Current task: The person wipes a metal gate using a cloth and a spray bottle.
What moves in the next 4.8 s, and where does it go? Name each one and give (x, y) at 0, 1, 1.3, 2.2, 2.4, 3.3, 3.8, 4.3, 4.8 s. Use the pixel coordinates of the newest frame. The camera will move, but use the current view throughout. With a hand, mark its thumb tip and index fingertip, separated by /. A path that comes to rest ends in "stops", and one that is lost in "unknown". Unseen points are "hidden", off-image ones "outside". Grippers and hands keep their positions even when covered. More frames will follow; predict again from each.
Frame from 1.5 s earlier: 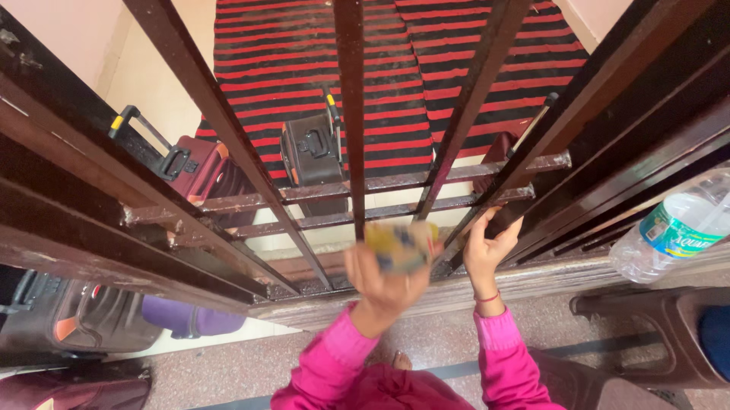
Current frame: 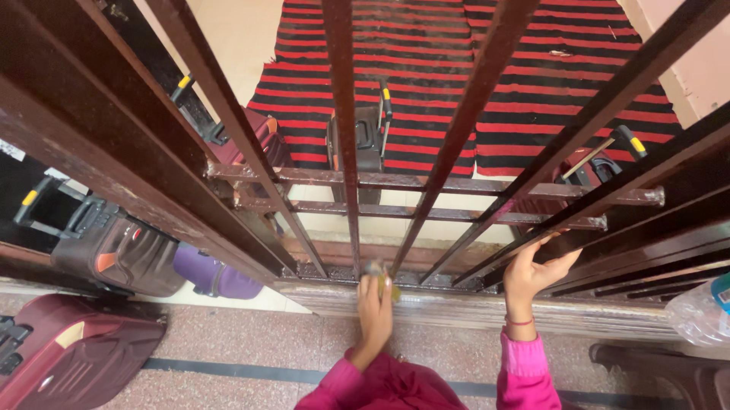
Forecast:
multicolored patterned cloth: (382, 281) (396, 265) (410, 250) (402, 260) (410, 248) (404, 202) (386, 254) (428, 345) (449, 296)
left hand: (385, 280)/(384, 275) (391, 284)/(390, 261) (413, 273)/(408, 235) (404, 279)/(399, 254) (409, 272)/(406, 238) (420, 224)/(413, 206) (396, 278)/(395, 259) (422, 337)/(426, 324) (381, 290)/(357, 263)
right hand: (542, 236)/(567, 226) (543, 234)/(578, 227) (543, 233)/(577, 226) (549, 235)/(579, 223) (548, 233)/(578, 222) (542, 236)/(573, 221) (533, 235)/(561, 220) (476, 286)/(493, 267) (446, 297)/(454, 294)

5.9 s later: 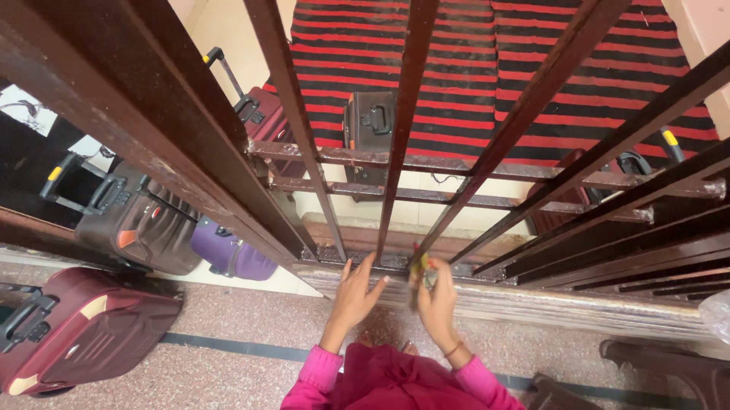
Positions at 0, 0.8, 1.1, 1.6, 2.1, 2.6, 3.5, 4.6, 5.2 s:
multicolored patterned cloth: (422, 270) (417, 268) (420, 275) (424, 264) (469, 238) (459, 234) (442, 244) (436, 242) (404, 314)
left hand: (386, 277)/(372, 251) (382, 278)/(373, 254) (379, 278)/(372, 255) (378, 278)/(371, 255) (378, 276)/(372, 254) (378, 276)/(372, 254) (381, 269)/(375, 252) (375, 268)/(371, 256) (393, 310)/(393, 299)
right hand: (426, 281)/(430, 262) (422, 279)/(423, 256) (420, 274)/(424, 258) (415, 260)/(417, 252) (461, 225)/(491, 214) (450, 249)/(456, 238) (477, 225)/(455, 263) (474, 217)/(436, 233) (426, 303)/(411, 304)

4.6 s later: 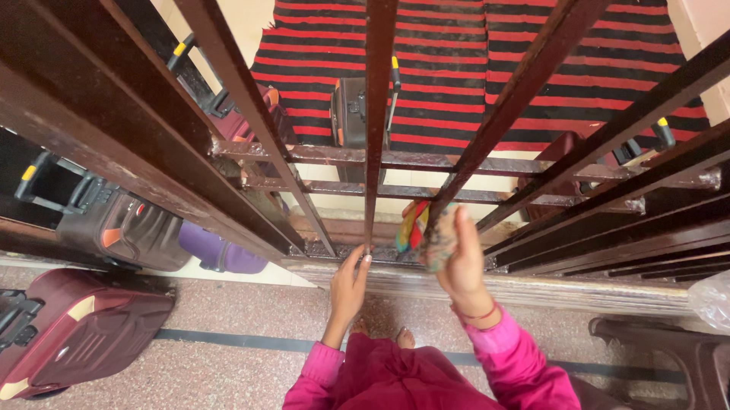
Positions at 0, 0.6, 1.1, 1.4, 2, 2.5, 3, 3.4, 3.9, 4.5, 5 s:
multicolored patterned cloth: (427, 232) (397, 303) (351, 249) (353, 228) (332, 253) (359, 229) (363, 253) (366, 230) (364, 251) (383, 214) (377, 242)
left hand: (367, 258)/(363, 246) (387, 299)/(386, 288) (351, 244)/(347, 240) (361, 226)/(357, 209) (343, 250)/(330, 251) (343, 235)/(364, 214) (366, 260)/(371, 243) (369, 245)/(362, 214) (362, 254)/(364, 238) (361, 200)/(383, 185) (363, 232)/(383, 228)
right hand: (465, 206)/(427, 223) (419, 291)/(404, 292) (488, 258)/(517, 247) (493, 238)/(540, 237) (492, 232)/(503, 226) stops

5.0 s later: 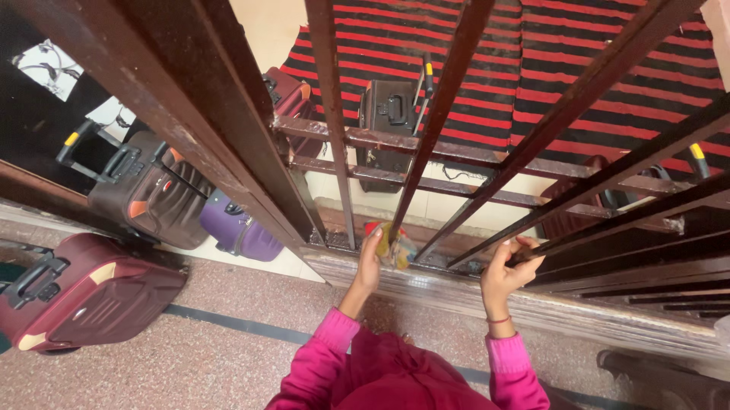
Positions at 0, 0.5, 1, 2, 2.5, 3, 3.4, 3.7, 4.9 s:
multicolored patterned cloth: (391, 244) (385, 233) (414, 218) (410, 208) (398, 252) (410, 306) (427, 291) (427, 283) (382, 265)
left hand: (379, 232)/(399, 231) (376, 242)/(392, 224) (446, 223)/(442, 209) (440, 211)/(446, 204) (394, 257)/(420, 249) (417, 310)/(426, 284) (427, 313)/(443, 295) (390, 290)/(388, 266) (352, 249)/(351, 232)
right hand: (507, 241)/(520, 239) (509, 249)/(524, 246) (505, 243)/(518, 242) (504, 242)/(516, 241) (507, 243)/(521, 240) (466, 279)/(522, 269) (432, 326)/(452, 281) (419, 289)/(431, 285) (394, 258)/(400, 241)

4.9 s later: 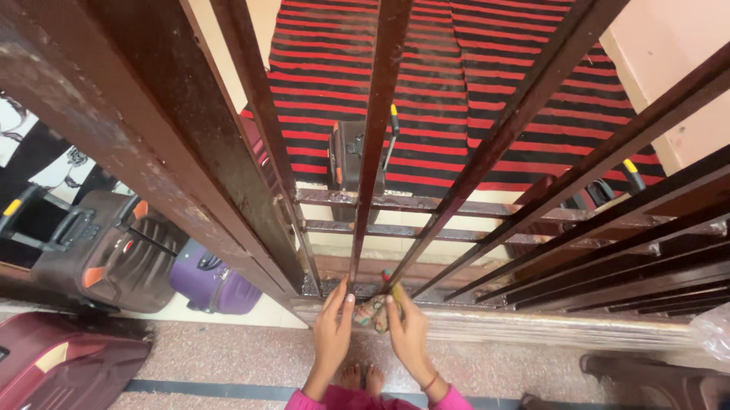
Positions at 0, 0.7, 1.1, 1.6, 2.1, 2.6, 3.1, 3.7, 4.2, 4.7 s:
multicolored patterned cloth: (381, 306) (404, 292) (390, 308) (376, 297) (385, 278) (379, 285) (386, 277) (376, 281) (384, 265) (370, 272)
left hand: (349, 296)/(345, 277) (349, 290)/(347, 278) (351, 287)/(350, 276) (352, 285)/(352, 274) (335, 294)/(325, 270) (331, 287)/(330, 260) (333, 286)/(331, 261) (338, 285)/(335, 262) (335, 284)/(331, 260) (336, 281)/(332, 257)
right hand: (392, 297)/(395, 278) (422, 274)/(419, 250) (398, 301)/(397, 284) (381, 305)/(384, 295) (393, 277)/(393, 261) (376, 288)/(383, 272) (389, 278)/(390, 261) (387, 285)/(380, 275) (407, 252)/(391, 236) (389, 271)/(376, 266)

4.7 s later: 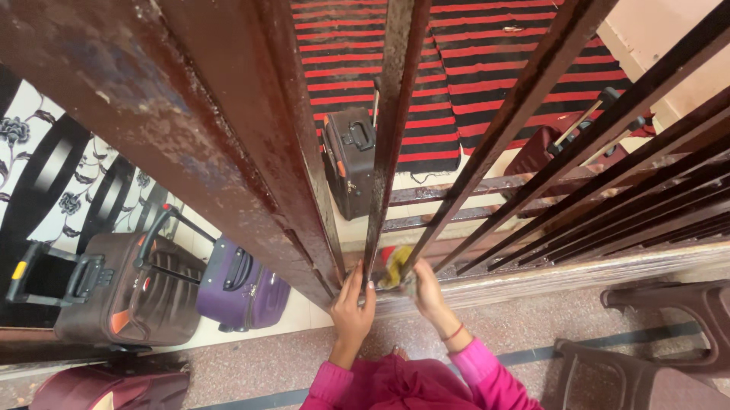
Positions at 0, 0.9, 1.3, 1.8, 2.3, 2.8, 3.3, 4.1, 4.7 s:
multicolored patterned cloth: (396, 266) (418, 284) (409, 237) (414, 256) (398, 283) (403, 264) (395, 295) (383, 266) (392, 270)
left hand: (368, 284)/(359, 261) (370, 284)/(361, 263) (366, 284)/(356, 261) (367, 286)/(359, 264) (370, 286)/(361, 264) (369, 286)/(360, 264) (365, 293)/(353, 268) (386, 275)/(388, 270) (398, 286)/(393, 278)
right hand: (414, 260)/(400, 259) (422, 287)/(420, 278) (405, 255)/(413, 240) (415, 262)/(413, 261) (405, 292)/(397, 286) (393, 273)/(399, 263) (390, 317)/(382, 310) (485, 253)/(501, 237) (481, 239)/(482, 235)

